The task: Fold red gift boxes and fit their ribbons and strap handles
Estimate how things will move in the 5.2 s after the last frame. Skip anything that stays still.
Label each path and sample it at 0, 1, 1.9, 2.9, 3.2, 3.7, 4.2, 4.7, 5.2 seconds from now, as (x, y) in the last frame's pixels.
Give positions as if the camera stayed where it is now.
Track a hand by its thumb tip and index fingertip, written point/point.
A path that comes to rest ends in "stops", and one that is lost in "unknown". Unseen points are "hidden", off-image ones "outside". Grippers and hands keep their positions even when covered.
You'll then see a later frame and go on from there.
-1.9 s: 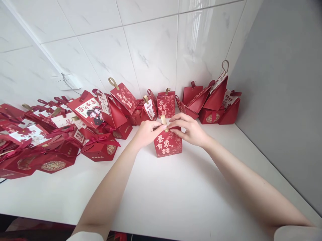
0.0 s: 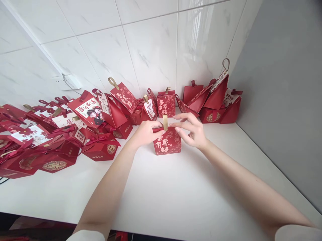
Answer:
red floral gift box with gold strap: (168, 140) (167, 140) (169, 141) (170, 139) (170, 134) (169, 130) (169, 128) (173, 124) (172, 127)
right hand: (177, 131)/(170, 127) (173, 129)/(170, 125) (171, 130)/(171, 132) (178, 133)/(177, 131) (176, 128)/(177, 124) (179, 135)/(180, 133) (178, 137)/(177, 133) (186, 122)/(184, 125) (181, 127)/(188, 132)

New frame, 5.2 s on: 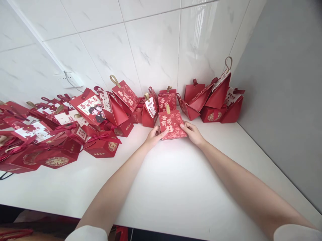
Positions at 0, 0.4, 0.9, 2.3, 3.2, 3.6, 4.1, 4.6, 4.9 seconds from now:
left hand: (167, 132)/(165, 128) (160, 131)/(161, 130) (162, 134)/(163, 129) (161, 132)/(164, 129) (156, 130)/(158, 125) (168, 144)/(165, 124) (165, 133)/(164, 134) (165, 137)/(164, 139) (165, 137)/(163, 140)
right hand: (181, 125)/(188, 131) (177, 132)/(183, 133) (178, 131)/(174, 129) (178, 131)/(177, 133) (180, 128)/(187, 131) (180, 128)/(184, 134) (174, 135)/(178, 138) (174, 135)/(177, 140) (173, 133)/(177, 135)

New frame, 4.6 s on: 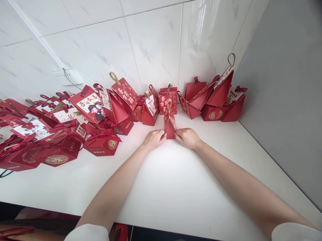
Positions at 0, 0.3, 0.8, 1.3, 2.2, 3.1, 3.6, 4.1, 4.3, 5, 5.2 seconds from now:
left hand: (165, 135)/(164, 137) (165, 135)/(163, 138) (165, 134)/(163, 136) (164, 137)/(163, 139) (165, 132)/(160, 130) (162, 129)/(160, 128) (162, 130)/(161, 130) (162, 131)/(163, 131) (162, 130)/(162, 129) (163, 128)/(164, 127) (164, 131)/(162, 130)
right hand: (175, 134)/(178, 138) (174, 132)/(177, 134) (174, 134)/(176, 135) (175, 134)/(178, 138) (180, 129)/(183, 127) (180, 130)/(181, 128) (181, 131)/(182, 131) (181, 132)/(183, 132) (181, 130)/(182, 130) (182, 128)/(182, 129) (182, 127)/(183, 127)

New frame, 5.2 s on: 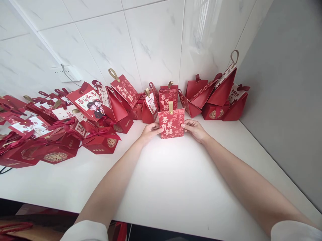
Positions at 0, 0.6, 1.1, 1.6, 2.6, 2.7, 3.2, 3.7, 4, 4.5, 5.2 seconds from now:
red floral gift box with gold strap: (172, 124) (170, 127) (169, 123) (168, 116) (170, 125) stops
left hand: (163, 130)/(162, 129) (161, 136)/(161, 134) (162, 139)/(162, 133) (162, 126)/(163, 126) (165, 131)/(163, 121) (165, 131)/(163, 121) (165, 134)/(164, 121) (166, 133)/(164, 122) (166, 132)/(164, 123) (160, 125)/(163, 124) (157, 130)/(162, 124)
right hand: (182, 126)/(183, 126) (181, 135)/(181, 133) (180, 135)/(181, 133) (180, 125)/(184, 127) (177, 131)/(180, 125) (177, 130)/(180, 125) (176, 131)/(181, 125) (176, 132)/(181, 125) (176, 132)/(181, 125) (176, 132)/(179, 124) (182, 125)/(180, 121)

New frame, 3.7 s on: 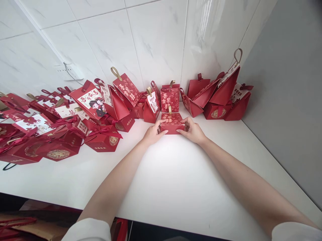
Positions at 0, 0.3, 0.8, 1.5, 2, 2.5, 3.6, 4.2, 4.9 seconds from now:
red floral gift box with gold strap: (172, 124) (172, 124) (171, 124) (171, 125) (171, 125) (172, 125) (165, 122) (168, 124) (169, 105)
left hand: (167, 132)/(166, 121) (167, 130)/(165, 121) (162, 124)/(165, 122) (158, 128)/(163, 123) (163, 128)/(165, 116) (170, 129)/(170, 121) (166, 119)/(164, 118) (165, 121)/(164, 120) (162, 117)/(160, 115)
right hand: (178, 130)/(182, 124) (178, 131)/(182, 124) (178, 131)/(181, 123) (184, 124)/(182, 120) (178, 129)/(176, 120) (178, 127)/(175, 123) (173, 134)/(170, 134) (188, 118)/(189, 116) (192, 116)/(189, 115)

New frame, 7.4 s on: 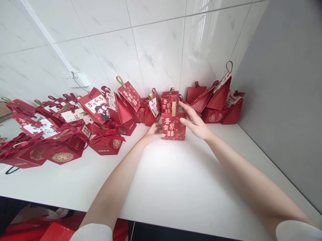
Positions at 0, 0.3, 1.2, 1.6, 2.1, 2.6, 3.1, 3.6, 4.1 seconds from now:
red floral gift box with gold strap: (174, 127) (170, 122) (171, 124) (170, 126) (170, 127) (170, 128) (169, 130) (169, 131) (156, 145)
left hand: (165, 136)/(163, 126) (160, 126)/(158, 127) (162, 128)/(164, 128) (163, 130)/(164, 125) (164, 133)/(164, 126) (162, 129)/(162, 126) (165, 134)/(167, 126) (164, 124)/(165, 116) (150, 120)/(154, 117)
right hand: (181, 120)/(180, 102) (181, 124)/(187, 112) (180, 129)/(176, 124) (180, 132)/(177, 125) (180, 131)/(181, 130) (178, 130)/(182, 132) (176, 135)/(181, 140) (192, 118)/(181, 124) (192, 117)/(183, 127)

